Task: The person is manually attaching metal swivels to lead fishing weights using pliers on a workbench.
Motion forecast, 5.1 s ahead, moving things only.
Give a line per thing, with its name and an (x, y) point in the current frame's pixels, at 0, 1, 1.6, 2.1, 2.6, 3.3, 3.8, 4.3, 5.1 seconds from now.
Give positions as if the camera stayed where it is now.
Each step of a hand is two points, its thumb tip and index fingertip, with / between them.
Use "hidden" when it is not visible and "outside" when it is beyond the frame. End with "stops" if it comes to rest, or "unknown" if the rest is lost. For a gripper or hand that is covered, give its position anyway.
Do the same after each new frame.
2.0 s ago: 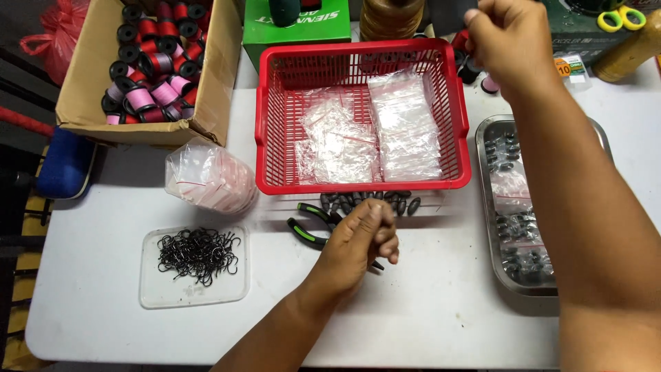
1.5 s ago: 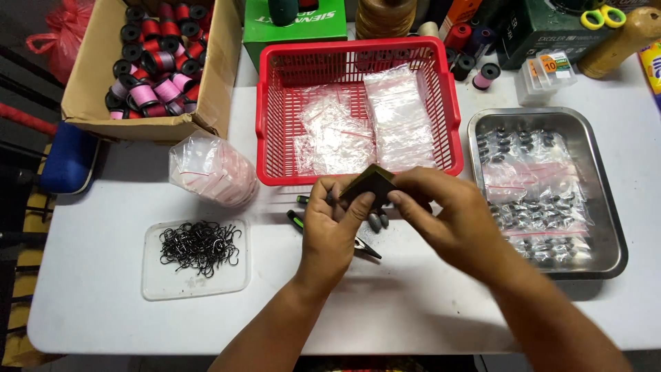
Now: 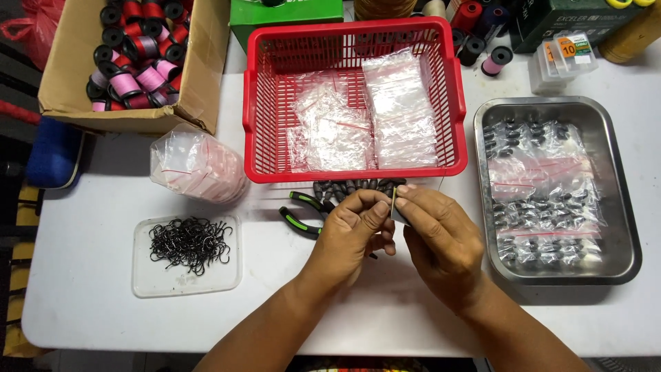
folded dark sandpaper: (399, 207) (409, 199) (396, 213) (414, 193) (432, 191) (408, 202) (398, 207) (400, 211) (398, 219)
left hand: (388, 203)/(394, 200) (383, 205)/(391, 204) (381, 206)/(391, 205) (381, 202)/(393, 204) (384, 204)/(397, 199) (390, 207)/(392, 201) (384, 207)/(390, 206) (384, 212)/(391, 211) (386, 212)/(389, 215)
right hand: (406, 208)/(394, 202) (421, 201)/(413, 189) (405, 224)/(397, 210) (422, 195)/(417, 182) (432, 189)/(435, 181) (411, 206)/(403, 191) (408, 214)/(398, 200) (406, 218)/(401, 204) (409, 223)/(398, 211)

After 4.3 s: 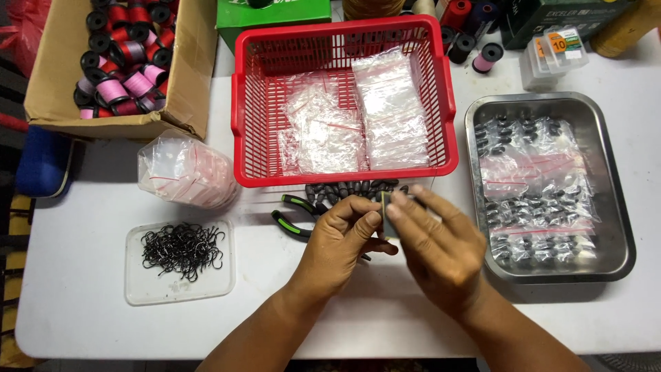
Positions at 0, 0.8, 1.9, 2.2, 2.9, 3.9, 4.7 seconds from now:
folded dark sandpaper: (390, 215) (388, 223) (423, 204) (417, 209) (391, 232) (416, 208) (398, 223)
right hand: (396, 222)/(391, 208) (399, 228)/(387, 216) (422, 208)/(424, 196) (416, 215)/(413, 201) (400, 237)/(387, 223) (425, 211)/(412, 196) (399, 225)/(395, 211)

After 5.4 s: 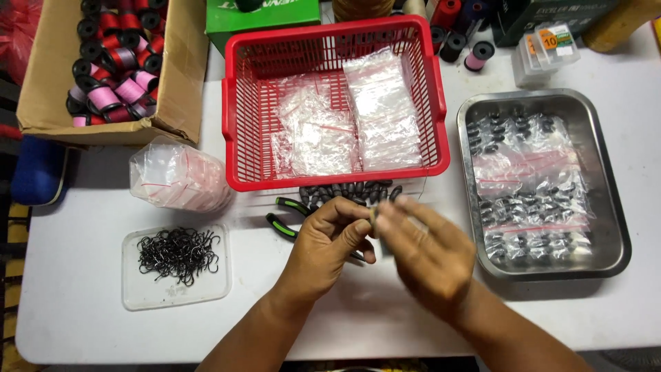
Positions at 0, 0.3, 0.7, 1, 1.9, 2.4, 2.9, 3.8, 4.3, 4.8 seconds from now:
oval lead fishing weight: (370, 221) (373, 223) (371, 219) (368, 219) (369, 216) (361, 213) (359, 207) (357, 205) (358, 205) (368, 210)
folded dark sandpaper: (381, 232) (411, 216) (389, 223) (378, 228) (395, 215) (406, 207) (410, 204) (387, 211) (378, 203) (389, 220)
left hand: (366, 224)/(367, 221) (368, 226)/(373, 217) (367, 223)/(373, 215) (368, 222)/(370, 217) (362, 218)/(373, 210) (358, 210)/(367, 203) (356, 203)/(368, 200) (354, 203)/(365, 200) (351, 200)/(363, 199) (363, 213)/(370, 206)
right hand: (394, 237)/(379, 221) (411, 224)/(416, 213) (395, 228)/(388, 209) (380, 230)/(376, 216) (403, 219)/(391, 202) (411, 209)/(402, 192) (411, 201)/(406, 187) (380, 214)/(357, 202) (387, 206)/(362, 193) (395, 223)/(384, 207)

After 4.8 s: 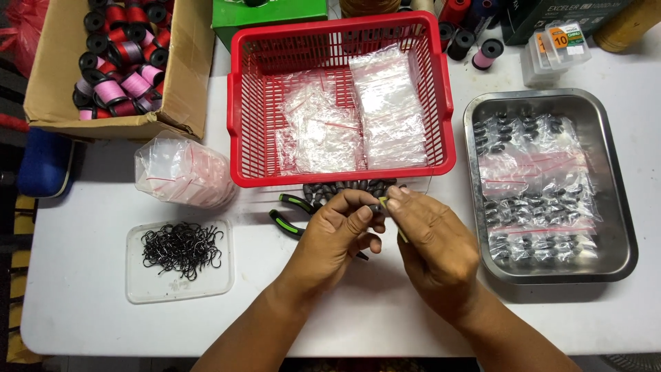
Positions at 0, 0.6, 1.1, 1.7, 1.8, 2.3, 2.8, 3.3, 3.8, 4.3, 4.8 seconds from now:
folded dark sandpaper: (395, 219) (382, 221) (391, 200) (372, 225) (381, 200) (371, 215) (369, 216) (389, 207) (391, 203) (389, 212) (378, 219)
left hand: (368, 211)/(375, 204) (366, 209)/(372, 219) (361, 206)/(370, 210) (357, 205)/(364, 225) (358, 206)/(375, 218) (356, 205)/(365, 218) (355, 203)/(360, 227) (360, 204)/(365, 204) (364, 206)/(373, 201) (368, 219)/(372, 210) (366, 214)/(373, 216)
right hand: (400, 222)/(390, 205) (392, 227)/(379, 211) (403, 211)/(394, 197) (374, 233)/(372, 222) (391, 211)/(382, 199) (381, 224)/(371, 212) (371, 228)/(368, 216) (408, 219)/(394, 205) (399, 206)/(385, 194) (401, 218)/(391, 204) (390, 230)/(380, 216)

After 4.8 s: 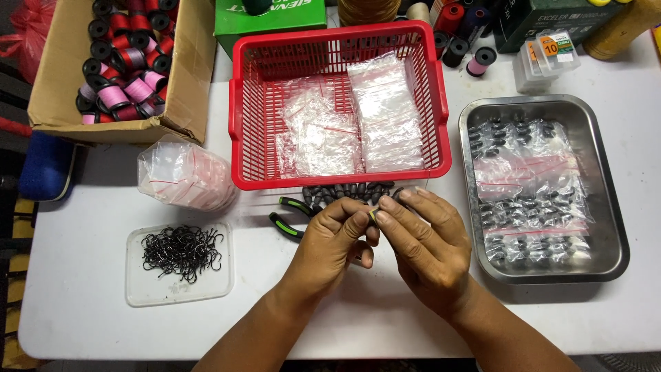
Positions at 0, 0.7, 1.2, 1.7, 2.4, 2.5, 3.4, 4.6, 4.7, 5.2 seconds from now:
oval lead fishing weight: (370, 218) (367, 221) (374, 225) (374, 224) (352, 201) (352, 200) (353, 206) (341, 200) (344, 201) (348, 203)
folded dark sandpaper: (377, 220) (375, 222) (387, 205) (383, 211) (412, 206) (411, 206) (410, 204) (395, 215) (396, 215) (390, 219)
left hand: (365, 216)/(372, 218) (361, 211)/(371, 223) (368, 218)/(379, 224) (367, 218)/(377, 222) (349, 200)/(356, 194) (348, 198)/(356, 191) (348, 202)/(355, 194) (338, 199)/(352, 199) (341, 199)/(355, 203) (344, 198)/(366, 208)
right hand: (389, 231)/(379, 217) (390, 237)/(377, 221) (403, 217)/(392, 203) (403, 225)/(387, 212) (411, 191)/(401, 181) (409, 191)/(400, 183) (410, 190)/(405, 177) (389, 216)/(382, 214) (393, 214)/(383, 211) (396, 223)/(386, 210)

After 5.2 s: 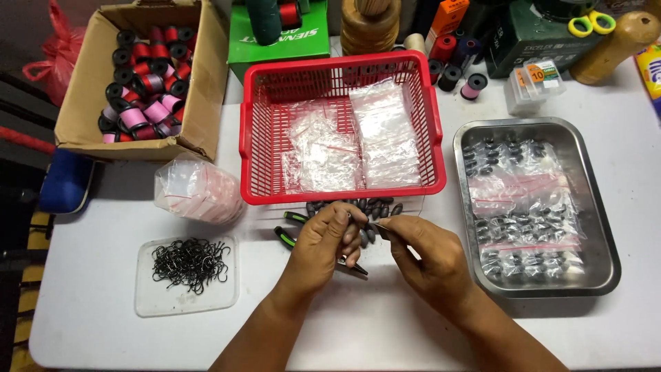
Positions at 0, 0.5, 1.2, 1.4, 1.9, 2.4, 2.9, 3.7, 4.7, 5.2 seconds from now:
oval lead fishing weight: (348, 216) (354, 225) (351, 217) (347, 215) (285, 208) (309, 230) (319, 229) (327, 243) (309, 213) (344, 235)
folded dark sandpaper: (387, 231) (455, 207) (436, 213) (463, 201) (519, 160) (514, 122) (447, 147) (302, 41) (293, 43) (293, 43)
left hand: (345, 212)/(365, 222) (370, 229)/(355, 217) (356, 223)/(351, 205) (354, 218)/(346, 206) (292, 212)/(278, 206) (317, 234)/(307, 222) (325, 235)/(325, 221) (336, 247)/(336, 238) (304, 218)/(318, 202) (342, 241)/(337, 235)
right hand: (392, 235)/(383, 223) (460, 199)/(456, 193) (439, 204)/(437, 184) (466, 194)/(469, 181) (538, 167)/(552, 157) (525, 136)/(540, 131) (482, 147)/(472, 140) (325, 44)/(317, 39) (369, 210)/(360, 193) (345, 244)/(336, 227)

